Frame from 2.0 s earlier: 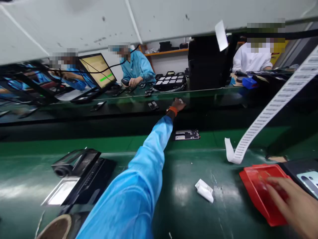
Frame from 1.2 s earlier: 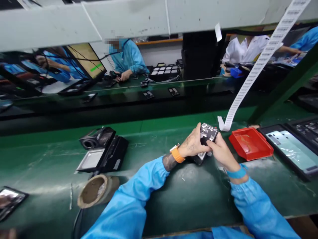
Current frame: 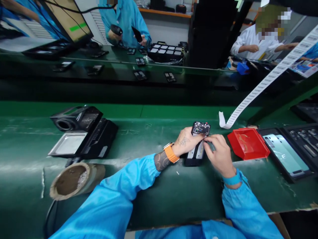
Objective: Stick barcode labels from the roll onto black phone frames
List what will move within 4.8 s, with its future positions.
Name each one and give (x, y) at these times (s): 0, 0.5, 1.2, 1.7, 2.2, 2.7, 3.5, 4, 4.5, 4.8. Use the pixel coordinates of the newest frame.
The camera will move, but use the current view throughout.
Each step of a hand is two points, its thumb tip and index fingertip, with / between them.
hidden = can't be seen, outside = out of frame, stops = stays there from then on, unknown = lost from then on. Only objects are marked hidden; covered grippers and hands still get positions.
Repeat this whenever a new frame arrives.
black phone frame: (198, 143) (193, 135) (197, 146) (198, 148) (185, 142) (184, 142) (191, 145) (192, 148) (189, 146) (193, 149)
left hand: (204, 135)/(202, 136) (196, 126)/(196, 124) (195, 120)/(205, 139) (198, 122)/(208, 139) (196, 122)/(199, 137) (195, 123)/(199, 137) (199, 135)/(204, 142) (202, 131)/(206, 143) (197, 123)/(206, 141) (193, 121)/(214, 132)
right hand: (205, 142)/(203, 142) (208, 146)/(208, 149) (199, 143)/(195, 142) (199, 146)/(198, 151) (251, 137)/(254, 144) (246, 135)/(247, 138) (208, 141)/(208, 145) (211, 141)/(211, 142) (210, 143)/(211, 145) (214, 140)/(217, 134)

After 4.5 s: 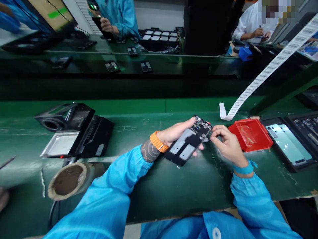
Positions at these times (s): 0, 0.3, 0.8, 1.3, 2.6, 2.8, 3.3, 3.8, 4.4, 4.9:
black phone frame: (189, 141) (193, 144) (199, 147) (193, 150) (195, 151) (197, 139) (197, 129) (206, 131) (186, 124) (220, 116)
white barcode label strip: (268, 72) (268, 72) (268, 72) (268, 72) (268, 72) (268, 72) (268, 72) (268, 72) (268, 72) (305, 34)
left hand: (197, 116)/(207, 134) (193, 113)/(215, 125) (199, 123)/(214, 121) (209, 125)/(211, 135) (212, 129)/(207, 125) (210, 127)/(200, 114) (208, 139)/(193, 110) (193, 115)/(193, 114) (177, 104)/(196, 110) (226, 109)/(228, 116)
right hand: (211, 137)/(212, 139) (215, 133)/(218, 127) (216, 130)/(216, 137) (205, 144)/(207, 151) (200, 144)/(206, 150) (201, 142)/(208, 138) (203, 146)/(204, 147) (215, 142)/(224, 132) (217, 135)/(220, 123) (231, 118)/(230, 120)

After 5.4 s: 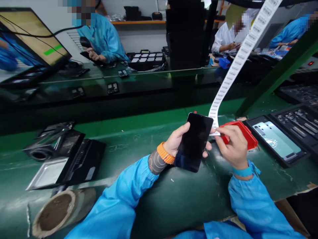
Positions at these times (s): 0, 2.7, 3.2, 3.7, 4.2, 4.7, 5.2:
black phone frame: (194, 142) (145, 84) (137, 85) stops
black phone frame: hidden hidden outside outside outside outside (192, 128)
white barcode label strip: (241, 60) (258, 28) stops
left hand: (190, 121)/(212, 132) (163, 86)/(161, 85) unknown
right hand: (217, 136)/(214, 131) (257, 156)/(247, 152) (305, 144)/(307, 144) outside outside outside (196, 131)/(201, 132)

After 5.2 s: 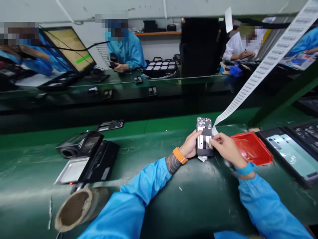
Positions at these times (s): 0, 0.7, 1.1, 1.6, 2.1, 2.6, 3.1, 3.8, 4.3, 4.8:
black phone frame: (204, 137) (209, 149) (208, 152) (203, 146) (204, 146) (200, 139) (208, 148) (207, 138) (219, 146) (218, 143)
left hand: (207, 133)/(207, 130) (213, 148)/(212, 140) (216, 147)/(213, 148) (209, 137)/(207, 146) (208, 138)/(206, 148) (193, 123)/(204, 131) (202, 131)/(218, 146) (199, 119)/(216, 133) (215, 128)/(230, 144) unknown
right hand: (207, 140)/(212, 141) (214, 145)/(221, 152) (216, 142)/(221, 154) (212, 147)/(209, 146) (212, 147)/(209, 147) (214, 152)/(215, 155) (209, 149)/(206, 146) (231, 145)/(231, 150) (219, 146)/(218, 145) (225, 146)/(225, 150)

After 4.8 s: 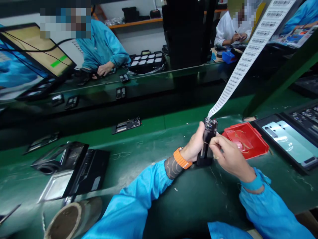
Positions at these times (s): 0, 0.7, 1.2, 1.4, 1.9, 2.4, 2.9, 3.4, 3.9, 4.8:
black phone frame: (208, 141) (206, 127) (203, 143) (204, 142) (197, 142) (188, 135) (190, 135) (163, 128) (182, 156) (186, 157)
white barcode label strip: (244, 65) (244, 65) (260, 47) (251, 51) (245, 79) stops
small barcode label: hidden hidden hidden hidden (232, 131) (189, 161) (187, 162) hidden hidden hidden
right hand: (216, 142)/(217, 147) (240, 128)/(241, 125) (222, 136)/(221, 130) (221, 137)/(220, 135) (232, 133)/(234, 135) (189, 158)/(195, 163) (185, 161)/(191, 166) (199, 151)/(199, 145) (204, 147)/(204, 145) (207, 144)/(206, 148)

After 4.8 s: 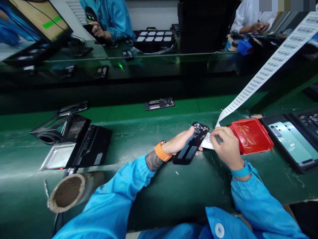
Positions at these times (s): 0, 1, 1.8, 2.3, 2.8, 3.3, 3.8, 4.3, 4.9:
black phone frame: (191, 143) (194, 139) (195, 138) (197, 131) (202, 133) (205, 135) hidden hidden (146, 65)
black phone frame: (160, 104) (160, 104) (160, 104) (160, 104) (160, 104) (160, 104) (160, 104) (160, 104) (225, 124)
left hand: (194, 124)/(204, 140) (208, 117)/(204, 125) (209, 121)/(203, 123) (209, 125)/(199, 117) (200, 127)/(197, 111) (200, 118)/(208, 119) unknown
right hand: (213, 135)/(211, 137) (211, 136)/(215, 137) (210, 135)/(214, 136) (206, 141)/(207, 141) (205, 145)/(217, 144) (205, 146)/(206, 148) unknown

